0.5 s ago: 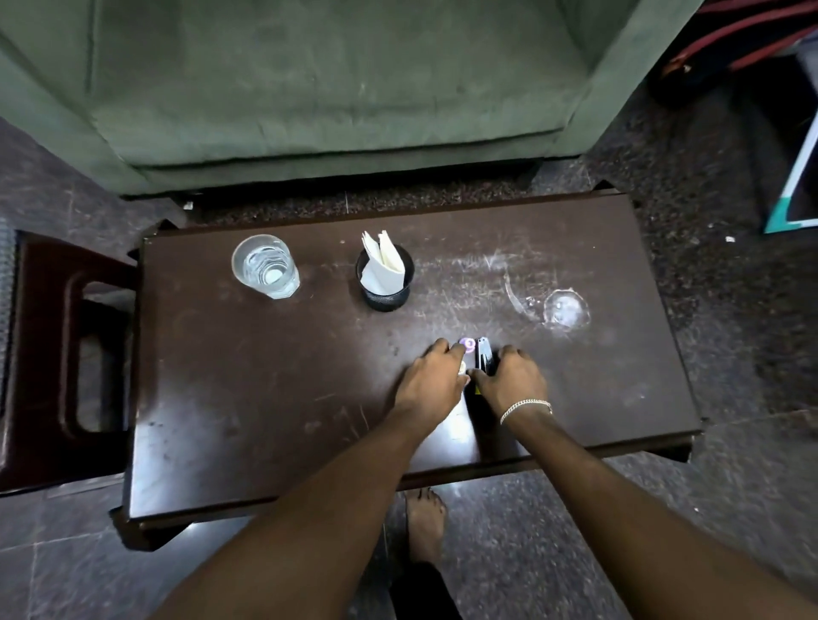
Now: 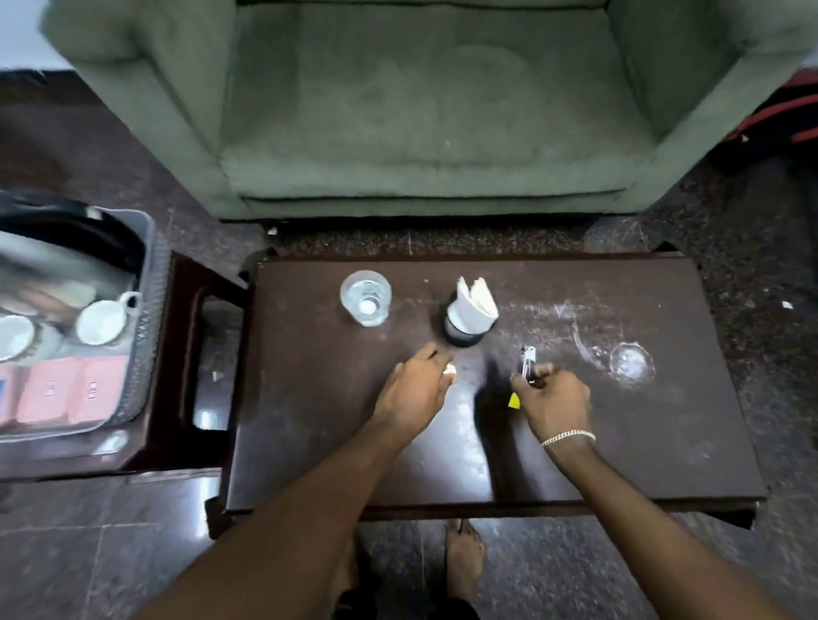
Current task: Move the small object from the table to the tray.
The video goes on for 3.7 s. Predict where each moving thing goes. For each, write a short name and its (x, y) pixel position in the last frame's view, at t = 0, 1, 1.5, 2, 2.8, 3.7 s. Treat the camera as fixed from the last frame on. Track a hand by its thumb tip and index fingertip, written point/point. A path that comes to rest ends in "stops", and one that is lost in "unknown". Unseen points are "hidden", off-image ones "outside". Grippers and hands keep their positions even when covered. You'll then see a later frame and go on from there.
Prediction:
small purple plastic object: (534, 383) (534, 383) (534, 383) (534, 383) (534, 384) (160, 335)
grey clip tool with yellow tips: (525, 372) (71, 401) (87, 390) (87, 390) (87, 390) hidden
small cream plastic object: (450, 371) (1, 394) (1, 398) stops
left hand: (451, 370)/(447, 365) (16, 403)/(25, 384) (28, 376)/(15, 335) (302, 374)/(285, 311) (486, 400)/(463, 347) (126, 376)/(100, 333)
right hand: (514, 377)/(526, 393) (51, 396)/(78, 355) (67, 361)/(98, 349) (318, 369)/(348, 331) (532, 397)/(538, 379) (131, 345)/(149, 331)

